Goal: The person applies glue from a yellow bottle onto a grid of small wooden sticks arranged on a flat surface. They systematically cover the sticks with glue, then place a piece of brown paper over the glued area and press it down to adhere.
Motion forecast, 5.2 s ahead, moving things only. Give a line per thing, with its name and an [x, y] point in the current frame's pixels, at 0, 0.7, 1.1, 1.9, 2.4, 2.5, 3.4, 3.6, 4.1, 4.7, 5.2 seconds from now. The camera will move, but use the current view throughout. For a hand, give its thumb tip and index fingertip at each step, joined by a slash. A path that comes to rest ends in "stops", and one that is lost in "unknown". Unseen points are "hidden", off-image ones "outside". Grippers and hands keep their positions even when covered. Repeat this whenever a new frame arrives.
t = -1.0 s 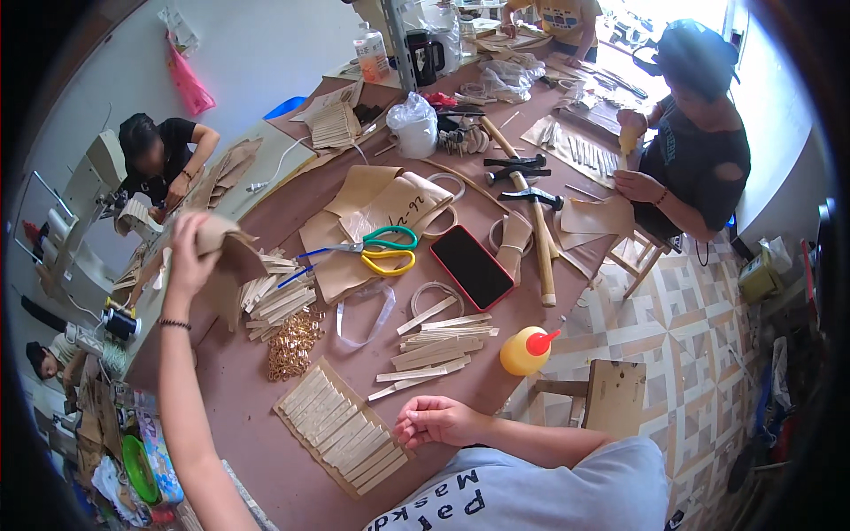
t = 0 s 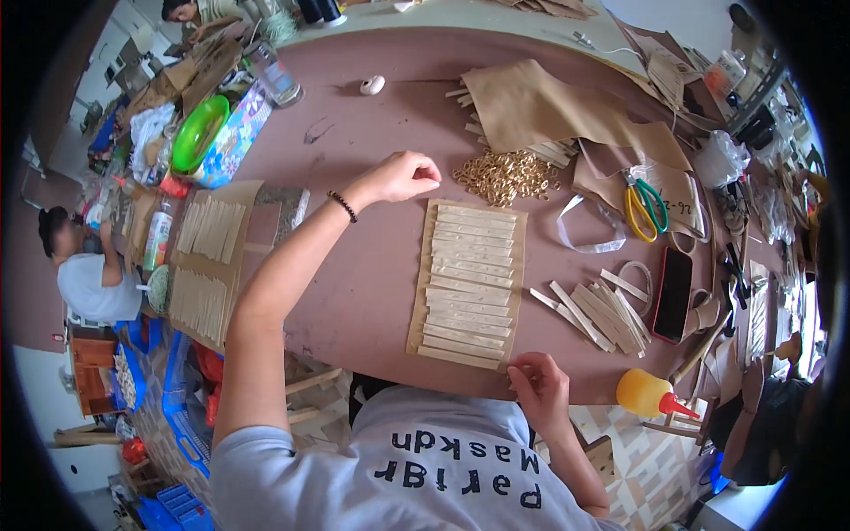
brown paper sheet with rows of sticks: [469, 284] [467, 284] [444, 263] [433, 255] [428, 256] [431, 255] [434, 256] [429, 257] [395, 260] [411, 247] [403, 249]
left hand: [434, 184]/[433, 180] [442, 201]/[451, 201] [397, 193]/[405, 191] [411, 355]/[408, 349] [401, 352]/[398, 345] [407, 366]/[405, 358] [413, 354]/[410, 345] [405, 353]/[400, 349] [334, 319]/[332, 317] [342, 333]/[354, 331] [333, 317]/[342, 318]
right hand: [514, 372]/[519, 363] [520, 370]/[530, 352] [509, 352]/[516, 333] [437, 170]/[433, 164] [448, 174]/[449, 166] [450, 171]/[450, 166] [436, 176]/[439, 171] [435, 175]/[438, 172] [435, 178]/[435, 173] [447, 180]/[450, 174] [442, 182]/[444, 177]

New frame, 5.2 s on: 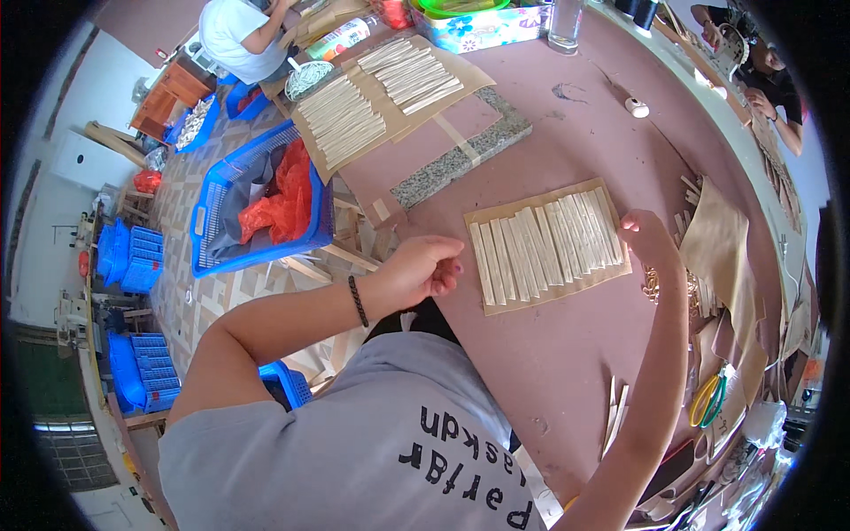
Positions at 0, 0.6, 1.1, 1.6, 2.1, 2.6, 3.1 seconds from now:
brown paper sheet with rows of sticks: [549, 246] [548, 244] [547, 244] [547, 245] [544, 244] [525, 222] [446, 160]
left hand: [459, 244]/[463, 251] [462, 222]/[455, 221] [466, 219]/[462, 217] [472, 245]/[469, 240] [466, 245]/[465, 243] [440, 229]/[441, 229] [367, 186]/[371, 185]
right hand: [622, 231]/[624, 228] [622, 232]/[623, 226] [622, 231]/[622, 226] [621, 231]/[624, 227] [620, 231]/[622, 227] [603, 200]/[604, 200] [521, 128]/[525, 130]

